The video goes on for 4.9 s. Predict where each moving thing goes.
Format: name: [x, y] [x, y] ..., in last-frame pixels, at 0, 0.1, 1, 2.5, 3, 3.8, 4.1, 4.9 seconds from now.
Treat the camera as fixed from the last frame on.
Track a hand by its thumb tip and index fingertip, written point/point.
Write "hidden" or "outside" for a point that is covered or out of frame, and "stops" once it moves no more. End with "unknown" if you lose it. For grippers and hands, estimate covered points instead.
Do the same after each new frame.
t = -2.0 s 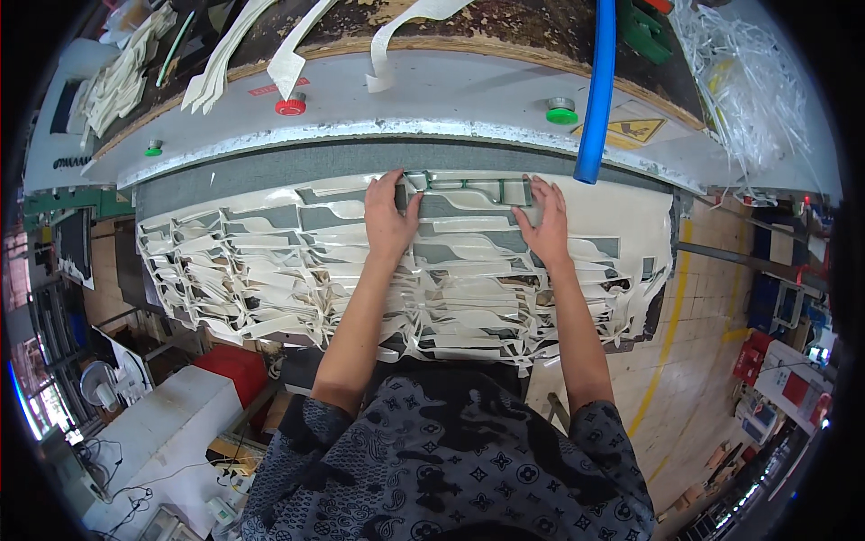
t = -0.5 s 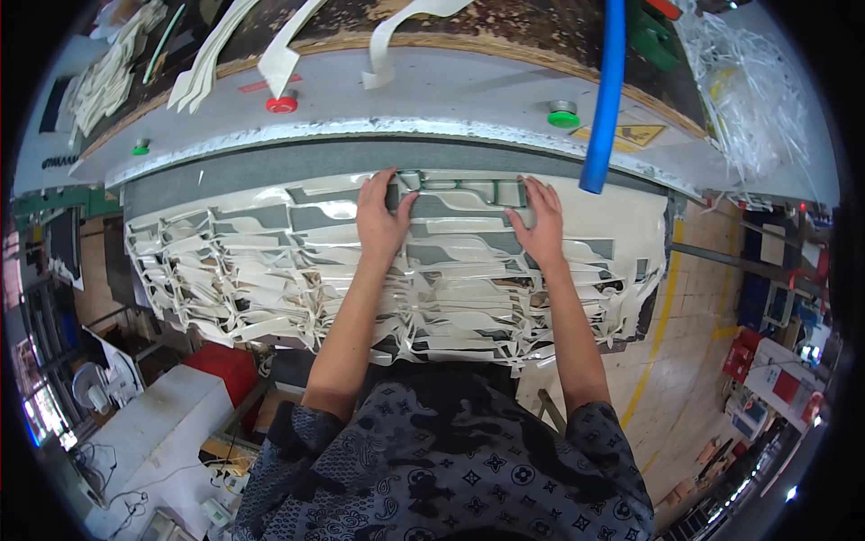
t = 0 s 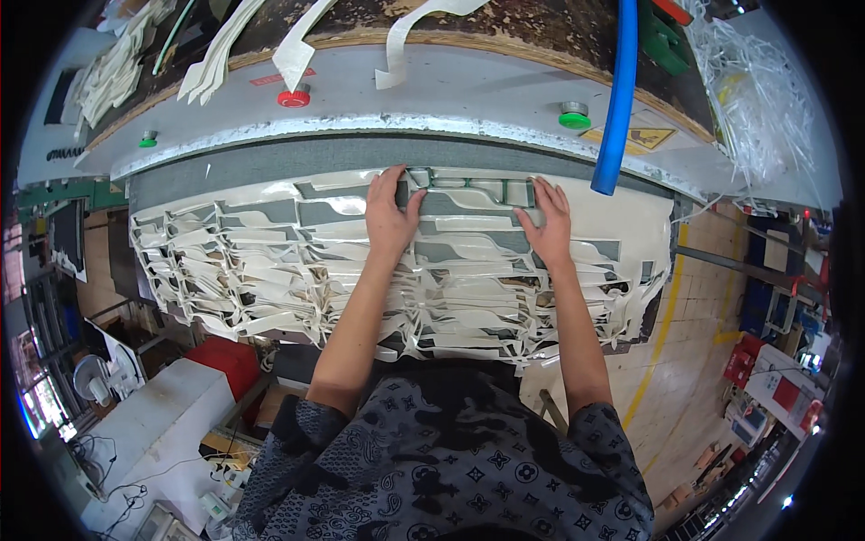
green metal cutting die: [469, 189] [468, 189] [477, 190] [477, 190] [477, 190] [472, 213] [431, 320] [316, 280]
large gray cutting board: [416, 243] [416, 243] [416, 243] [407, 233] [402, 235] stops
left hand: [422, 192]/[403, 166] [421, 192]/[401, 164] [423, 235]/[415, 211] [441, 346]/[439, 328] [470, 311]/[471, 288] [518, 233]/[521, 198] [464, 323]/[441, 286] [352, 256]/[343, 251]
right hand: [517, 210]/[533, 179] [516, 210]/[533, 179] [523, 210]/[544, 175] [483, 346]/[495, 330] [501, 339]/[513, 323] [537, 221]/[540, 205] [523, 270]/[519, 235] [682, 289]/[683, 294]

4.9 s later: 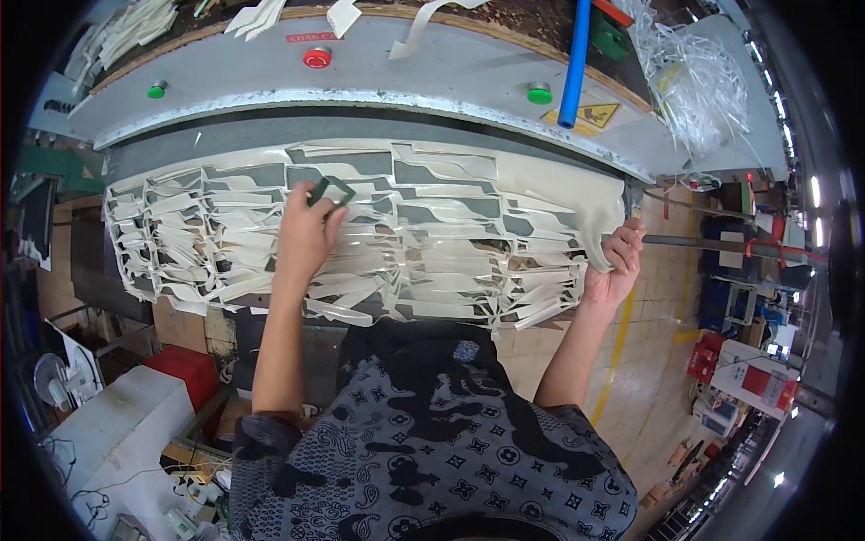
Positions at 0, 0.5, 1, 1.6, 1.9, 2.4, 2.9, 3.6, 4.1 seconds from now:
green metal cutting die: [322, 200] [331, 224] stops
stack of cream cut strips: [595, 243] [534, 278] [533, 268] [571, 272] [560, 265] [471, 173] [486, 161] [496, 219] [483, 213]
single cream cut strip: [443, 165] [443, 165] [443, 165] [451, 162] [465, 152] [379, 136] [278, 159] [398, 201] [454, 244]
left hand: [340, 211]/[331, 207] [513, 352]/[534, 260] [494, 298]/[506, 281] [482, 177]/[475, 165] [480, 156]/[473, 150] [375, 127]/[379, 133] [260, 166]/[273, 149] [385, 195]/[391, 181] [444, 232]/[449, 218]
right hand: [641, 230]/[643, 227] [626, 233]/[606, 214] [621, 228]/[600, 207] [601, 261]/[579, 245] [590, 251]/[564, 240] [469, 158]/[480, 139] [486, 155]/[496, 149] [535, 192]/[494, 189] [509, 188]/[460, 182]

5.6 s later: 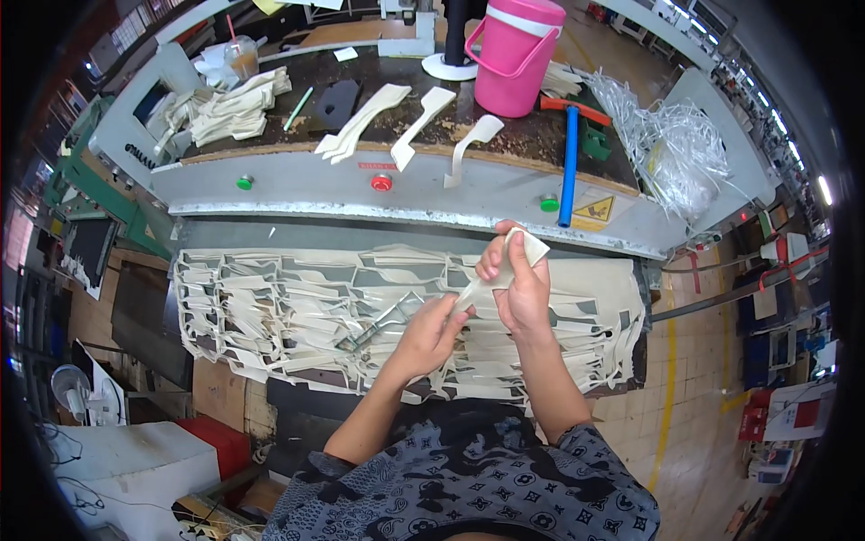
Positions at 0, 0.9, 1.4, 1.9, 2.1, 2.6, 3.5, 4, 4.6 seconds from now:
stack of cream cut strips: [497, 273] [499, 304] [510, 292] [565, 278] [563, 299] [549, 301] [547, 308] [552, 312] [543, 314]
single cream cut strip: [464, 143] [464, 143] [464, 143] [464, 143] [471, 161] [523, 307] hidden hidden hidden
left hand: [467, 319]/[468, 304] [475, 334]/[470, 295] [493, 311]/[496, 289] [493, 164]/[484, 131] [476, 164]/[478, 151] [519, 318]/[510, 321] [509, 331]/[529, 325] [490, 343]/[510, 313] [512, 341]/[515, 323]
right hand: [524, 230]/[497, 229] [500, 286]/[481, 307] [511, 285]/[478, 291] [583, 267]/[553, 256] [576, 289]/[546, 278] [590, 297]/[549, 266] [533, 305]/[550, 274] [598, 285]/[577, 268] [525, 307]/[546, 284]

